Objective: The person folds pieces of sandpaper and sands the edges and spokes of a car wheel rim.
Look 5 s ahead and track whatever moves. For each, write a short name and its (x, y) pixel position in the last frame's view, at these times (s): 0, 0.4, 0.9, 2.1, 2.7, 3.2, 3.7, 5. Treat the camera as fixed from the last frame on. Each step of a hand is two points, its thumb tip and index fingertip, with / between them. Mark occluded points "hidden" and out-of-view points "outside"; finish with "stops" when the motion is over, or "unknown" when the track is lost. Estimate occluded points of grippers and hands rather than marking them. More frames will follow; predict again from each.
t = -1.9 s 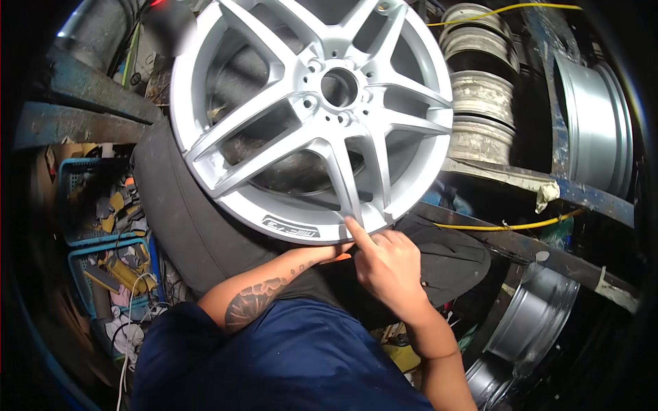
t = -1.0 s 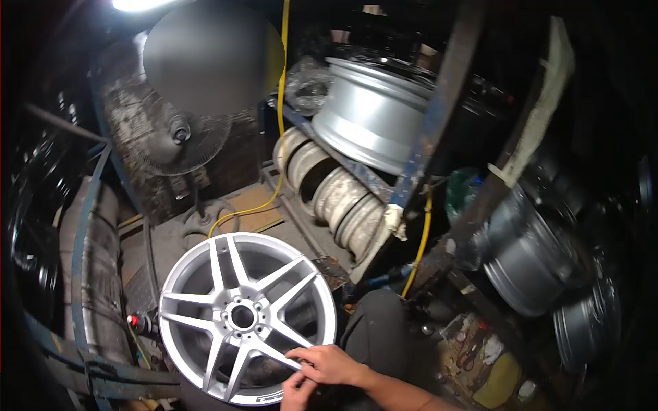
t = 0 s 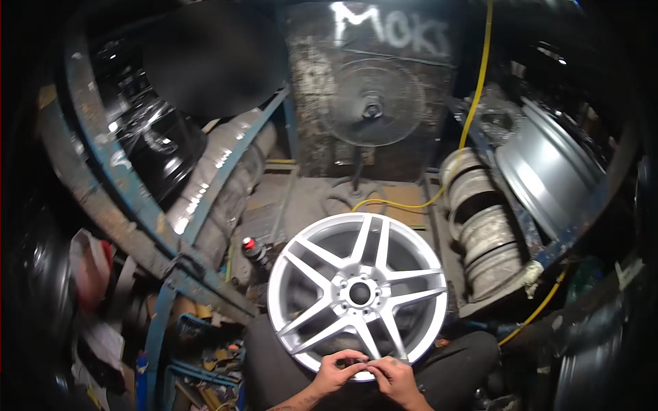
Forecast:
right hand: (370, 368)/(370, 365) (364, 375)/(364, 370) (373, 364)/(374, 358) (372, 372)/(376, 362) (375, 371)/(381, 367) (379, 367)/(386, 351) (379, 367)/(382, 353) (375, 370)/(372, 364)

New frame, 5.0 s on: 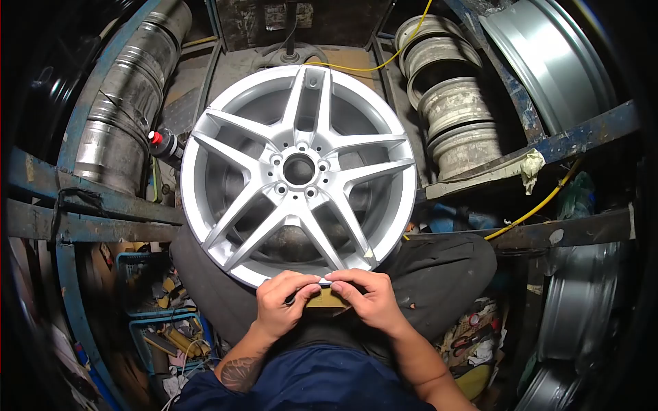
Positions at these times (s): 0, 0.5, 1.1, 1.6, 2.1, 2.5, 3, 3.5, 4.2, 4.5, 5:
grey folded sandpaper sheet: (325, 293) (325, 296) (328, 293) (328, 294) (327, 299) (328, 297) (324, 296) (322, 288) (318, 287) (319, 285) (320, 275)
small dark and yellow sandpaper pad: hidden hidden hidden hidden (291, 293) (294, 293) (288, 290) (286, 278) (284, 281) (282, 280) (290, 278)

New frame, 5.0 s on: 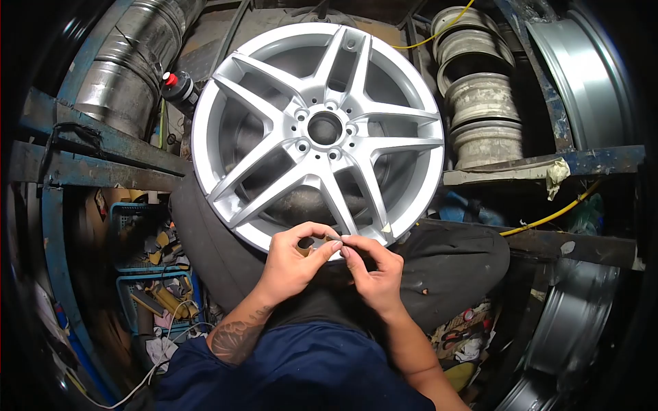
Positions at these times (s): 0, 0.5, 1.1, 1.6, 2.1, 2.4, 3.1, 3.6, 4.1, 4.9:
grey folded sandpaper sheet: (339, 244) (337, 252) (344, 256) (360, 256) (353, 249) (348, 245) (347, 245) (346, 244) (358, 279) (352, 291)
small dark and yellow sandpaper pad: (305, 244) (302, 246) hidden hidden hidden (287, 276) (328, 281) (331, 276) (328, 278) (324, 283)
left hand: (337, 245)/(336, 239) (334, 246)/(333, 246) (341, 260)/(347, 248) (277, 252)/(252, 205) (268, 245)/(254, 202) (304, 277)/(300, 268) (341, 285)/(336, 286) (341, 279)/(338, 276) (351, 285)/(359, 279) (348, 290)/(348, 290)
right hand: (346, 251)/(345, 239) (341, 261)/(341, 249) (350, 262)/(349, 255) (361, 250)/(362, 246) (359, 250)/(363, 249) (355, 253)/(357, 250) (353, 255)/(354, 250) (353, 254)/(356, 250) (361, 282)/(365, 278) (357, 294)/(360, 289)

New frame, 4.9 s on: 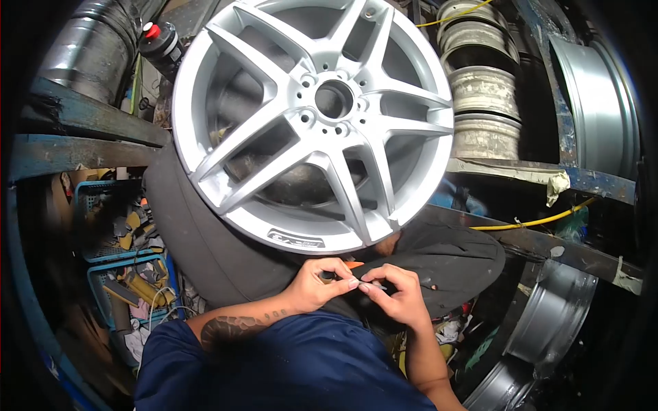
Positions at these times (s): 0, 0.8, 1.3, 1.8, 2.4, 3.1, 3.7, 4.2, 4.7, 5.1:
grey folded sandpaper sheet: (359, 284) (354, 234) (349, 231) (352, 229) (351, 230) (382, 252) (394, 271) (353, 275) (341, 276) (360, 302)
small dark and yellow sandpaper pad: (327, 275) (330, 261) (329, 262) (331, 263) (331, 263) (342, 270) (339, 267) (318, 277) (307, 275) (329, 294)
left hand: (354, 283)/(353, 283) (348, 258)/(350, 248) (347, 263)/(348, 254) (346, 265)/(348, 253) (347, 267)/(350, 258) (361, 277)/(335, 223) (364, 272)/(342, 227) (342, 272)/(340, 286) (330, 274)/(329, 283) (346, 300)/(342, 301)
right hand: (364, 287)/(368, 281) (359, 244)/(361, 238) (354, 240)/(360, 236) (358, 242)/(363, 238) (358, 243)/(363, 239) (382, 261)/(391, 261) (397, 276)/(406, 277) (366, 281)/(371, 275) (354, 280)/(360, 270) (377, 305)/(380, 291)

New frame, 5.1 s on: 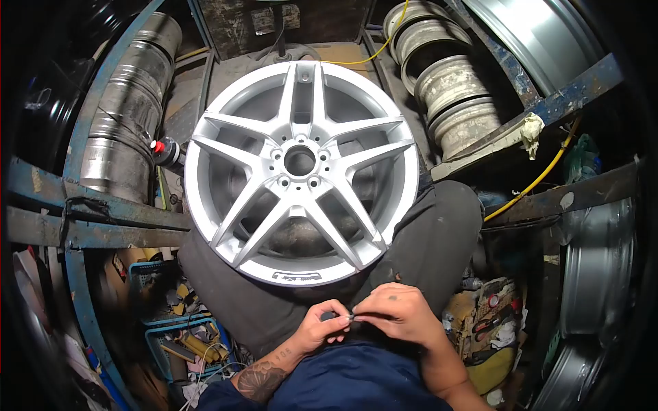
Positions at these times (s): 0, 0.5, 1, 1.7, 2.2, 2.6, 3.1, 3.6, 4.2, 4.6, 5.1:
grey folded sandpaper sheet: (352, 316) (346, 285) (329, 282) (340, 266) (325, 267) (326, 274) (344, 266) (358, 251) (338, 261) stops
small dark and yellow sandpaper pad: (329, 315) (324, 303) (301, 298) (309, 276) (299, 274) (316, 283) (336, 291) (353, 298) hidden hidden hidden
left hand: (344, 318)/(344, 320) (347, 299)/(338, 288) (326, 284)/(323, 282) (334, 264)/(330, 264) (321, 265)/(320, 266) (319, 269)/(317, 271) (337, 268)/(337, 267) (365, 305)/(371, 291) (352, 288)/(354, 282) (353, 290)/(354, 285) (361, 287)/(360, 277)
right hand: (362, 315)/(357, 301) (351, 288)/(350, 278) (339, 292)/(333, 283) (349, 270)/(348, 260) (331, 271)/(328, 262) (332, 280)/(329, 265) (350, 278)/(348, 270) (360, 258)/(362, 252) (343, 268)/(345, 264) stops

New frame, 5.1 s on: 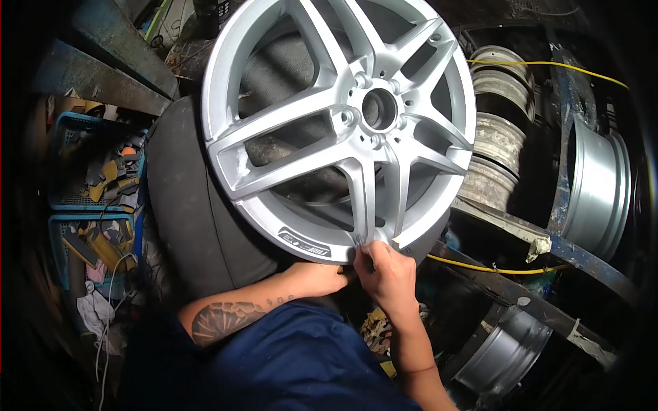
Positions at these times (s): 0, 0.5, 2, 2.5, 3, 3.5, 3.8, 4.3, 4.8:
grey folded sandpaper sheet: (359, 245) (362, 245) (361, 247) (359, 246) (360, 245) (359, 245) (358, 241) (423, 256) (424, 230)
left hand: (352, 276)/(350, 261) (356, 276)/(355, 260) (351, 277)/(347, 263) (347, 277)/(343, 265) (352, 278)/(349, 261) (348, 279)/(344, 267) (347, 279)/(344, 267) (359, 313)/(371, 275) (381, 299)/(353, 243)
right hand: (360, 251)/(368, 253) (362, 254)/(371, 254) (368, 254)/(373, 249) (362, 254)/(369, 251) (359, 251)/(369, 248) (360, 253)/(369, 250) (361, 251)/(370, 247) (415, 250)/(422, 250) (427, 231)/(425, 233)

